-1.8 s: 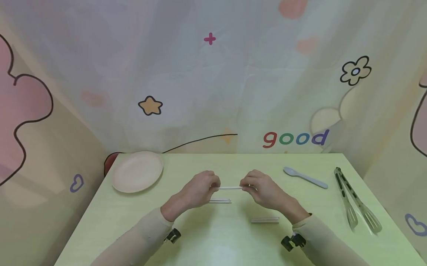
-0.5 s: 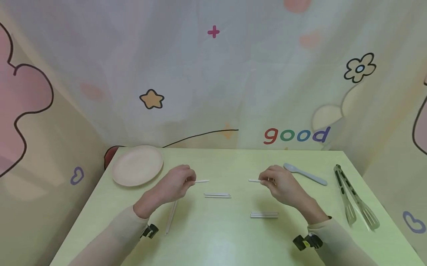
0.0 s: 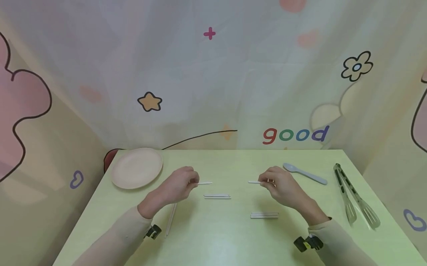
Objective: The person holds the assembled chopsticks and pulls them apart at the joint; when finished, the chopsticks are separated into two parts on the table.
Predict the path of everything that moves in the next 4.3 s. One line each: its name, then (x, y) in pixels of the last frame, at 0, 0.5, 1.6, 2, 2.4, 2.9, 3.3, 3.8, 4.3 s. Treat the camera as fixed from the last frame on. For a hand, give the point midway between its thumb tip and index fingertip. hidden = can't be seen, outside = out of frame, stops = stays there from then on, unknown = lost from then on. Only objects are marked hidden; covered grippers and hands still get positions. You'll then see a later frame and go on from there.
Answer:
white chopstick half: (201, 183) (201, 183) (207, 184) (209, 184) (211, 185) (213, 186) (214, 187) stops
white chopstick half: (260, 183) (262, 184) (262, 188) (263, 192) (263, 193) (264, 195) (264, 198) (263, 204) (264, 206)
left hand: (201, 182) (202, 181) (205, 182) (208, 182) (210, 183) (212, 183) (214, 183) stops
right hand: (259, 180) (261, 181) (259, 185) (260, 188) (260, 189) (260, 191) (260, 194) (260, 199) (260, 201)

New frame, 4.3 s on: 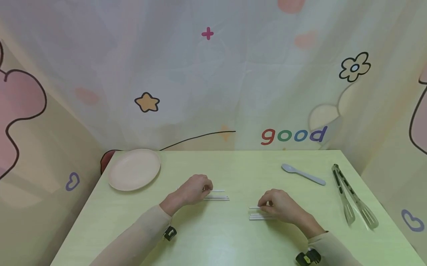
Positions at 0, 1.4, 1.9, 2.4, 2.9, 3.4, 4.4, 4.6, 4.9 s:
left hand: (213, 187) (216, 190) (216, 191) (216, 190) (216, 191) (213, 190) (186, 191) (184, 194) (182, 198)

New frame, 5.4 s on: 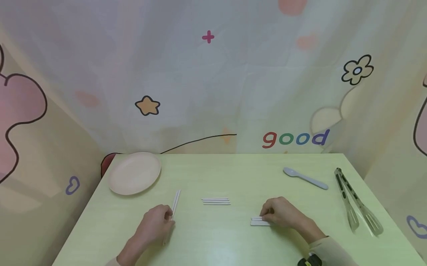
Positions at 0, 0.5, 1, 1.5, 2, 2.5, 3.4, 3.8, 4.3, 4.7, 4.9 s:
white chopstick half: (167, 232) (167, 232) (168, 229) (167, 228) (167, 227) (166, 219) (169, 204) (174, 198) (181, 193) (185, 190) (190, 189)
white chopstick half: (175, 202) (175, 202) (176, 202) (175, 201) (175, 201) (179, 194) (186, 181) (194, 178) (203, 177) (210, 177) (216, 177)
left hand: (179, 213) (178, 220) (175, 221) (173, 221) (173, 221) (172, 213) (176, 197) (180, 193) (185, 189) (191, 187) (194, 185)
right hand: (261, 211) (261, 211) (261, 212) (261, 211) (261, 211) (261, 211) (260, 195) (260, 189) (259, 184) (257, 180) (255, 178)

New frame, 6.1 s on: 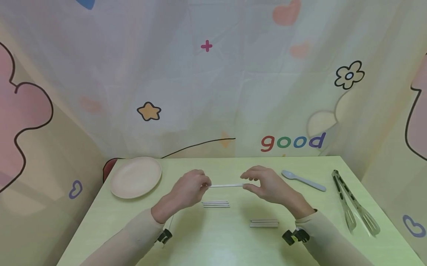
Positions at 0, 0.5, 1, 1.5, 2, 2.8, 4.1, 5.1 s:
white chopstick half: (211, 186) (215, 186) (217, 188) (218, 189) (207, 186) (190, 183) (202, 184) (212, 187)
white chopstick half: (237, 185) (240, 186) (239, 189) (239, 189) (275, 184) (263, 192) (261, 200) (261, 203)
right hand: (243, 180) (240, 183) (239, 187) (241, 186) (271, 182) (261, 189) (259, 197) (259, 199)

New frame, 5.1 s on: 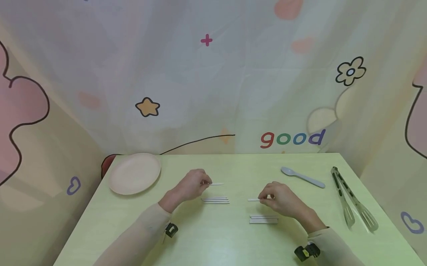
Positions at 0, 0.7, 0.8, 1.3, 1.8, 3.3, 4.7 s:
white chopstick half: (211, 184) (214, 190) (214, 191) (214, 193) stops
white chopstick half: (261, 199) (261, 205) (261, 206) (261, 208) (262, 209) (262, 214) (261, 214)
left hand: (213, 181) (215, 186) (215, 187) (216, 189) (216, 190) (216, 192) (193, 188)
right hand: (258, 196) (259, 201) (259, 201) (260, 203) (261, 204) (260, 208) (260, 207)

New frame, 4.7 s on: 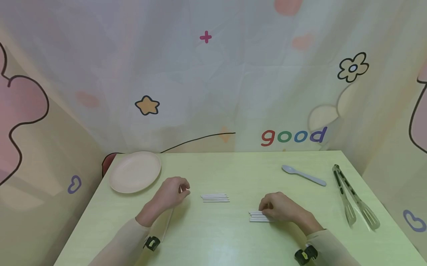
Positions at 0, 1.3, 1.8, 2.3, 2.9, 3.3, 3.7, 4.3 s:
assembled white chopstick: (170, 216) (172, 215) (172, 215) (172, 212) (173, 202) (176, 194) (183, 189) (191, 182)
left hand: (193, 187) (175, 214) (175, 214) (175, 209) (176, 198) (179, 191) (187, 185) (195, 178)
right hand: (260, 206) (260, 206) (260, 206) (260, 204) (261, 193) (260, 189) (260, 184) (256, 180)

